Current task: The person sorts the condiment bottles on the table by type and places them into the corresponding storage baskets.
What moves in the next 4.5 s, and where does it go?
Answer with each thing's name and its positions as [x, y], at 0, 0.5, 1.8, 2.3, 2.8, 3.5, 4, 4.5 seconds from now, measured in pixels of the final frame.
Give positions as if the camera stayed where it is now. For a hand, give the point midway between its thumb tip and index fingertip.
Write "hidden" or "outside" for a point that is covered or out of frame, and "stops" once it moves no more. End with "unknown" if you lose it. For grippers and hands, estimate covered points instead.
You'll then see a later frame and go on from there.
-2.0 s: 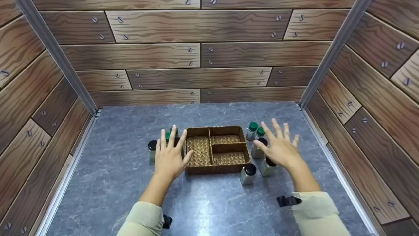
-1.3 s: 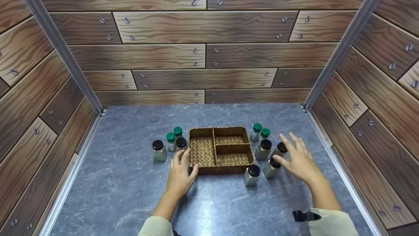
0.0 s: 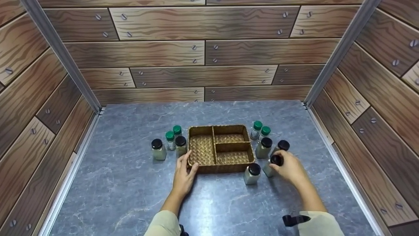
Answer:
black-capped spice jar: [272, 166] [274, 166] [265, 148] [256, 141] [248, 133] [242, 129] stops
right hand: [277, 162] [279, 162] [268, 144] [260, 137] [253, 130] [246, 126] [245, 129] [244, 131]

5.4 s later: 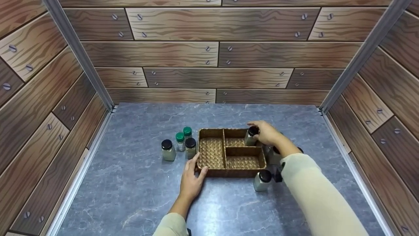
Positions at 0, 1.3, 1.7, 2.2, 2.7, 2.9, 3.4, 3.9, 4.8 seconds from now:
black-capped spice jar: [262, 180] [262, 180] [262, 180] [262, 180] [262, 181] [262, 181] [263, 180] [267, 176] [266, 156]
right hand: [255, 133] [271, 140] [272, 153] [269, 169] [266, 177] [265, 178] [265, 178] [271, 171] [270, 153]

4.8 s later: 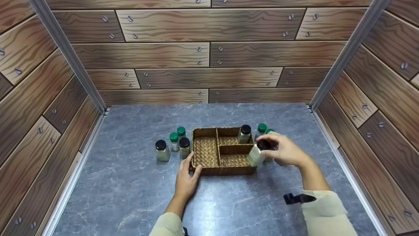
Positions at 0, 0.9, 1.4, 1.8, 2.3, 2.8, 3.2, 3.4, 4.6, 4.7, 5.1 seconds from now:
black-capped spice jar: [258, 153] [252, 144] [244, 138] [240, 135] [237, 132] stops
right hand: [262, 149] [257, 140] [248, 135] [243, 132] [240, 130] [238, 129] stops

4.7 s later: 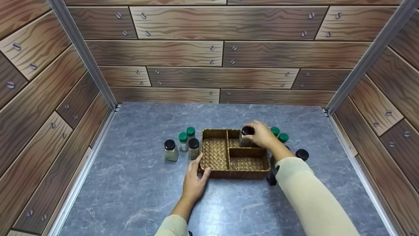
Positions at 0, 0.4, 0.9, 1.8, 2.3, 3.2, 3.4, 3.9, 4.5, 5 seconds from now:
black-capped spice jar: [301, 155] [301, 155] [301, 155] [301, 155] [301, 155] [301, 155] [301, 155] [301, 155] [308, 166] [309, 167]
right hand: [248, 134] [247, 134] [248, 133] [257, 136] [263, 142] [284, 148] [292, 149] [301, 153] stops

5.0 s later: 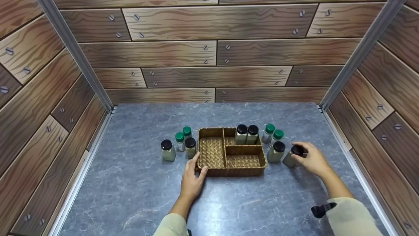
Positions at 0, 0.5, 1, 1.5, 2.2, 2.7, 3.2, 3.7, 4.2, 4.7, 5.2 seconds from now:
black-capped spice jar: [293, 156] [298, 155] [304, 147] [298, 141] [282, 140] [271, 142] [260, 147] [256, 151] stops
right hand: [296, 152] [300, 149] [304, 142] [299, 134] [284, 134] [274, 138] [263, 145] [259, 149] stops

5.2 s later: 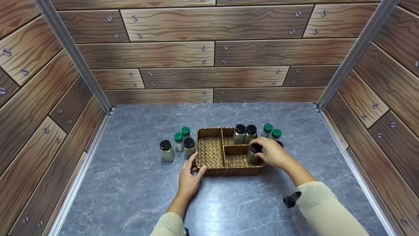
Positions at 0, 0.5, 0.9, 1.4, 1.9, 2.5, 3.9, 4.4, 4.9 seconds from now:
black-capped spice jar: [278, 144] [278, 144] [278, 144] [278, 144] [278, 144] [277, 153] [282, 150] [284, 147] [288, 143]
right hand: [257, 151] [257, 150] [259, 150] [265, 147] [273, 145] [276, 147] [278, 145] [279, 142] [279, 138]

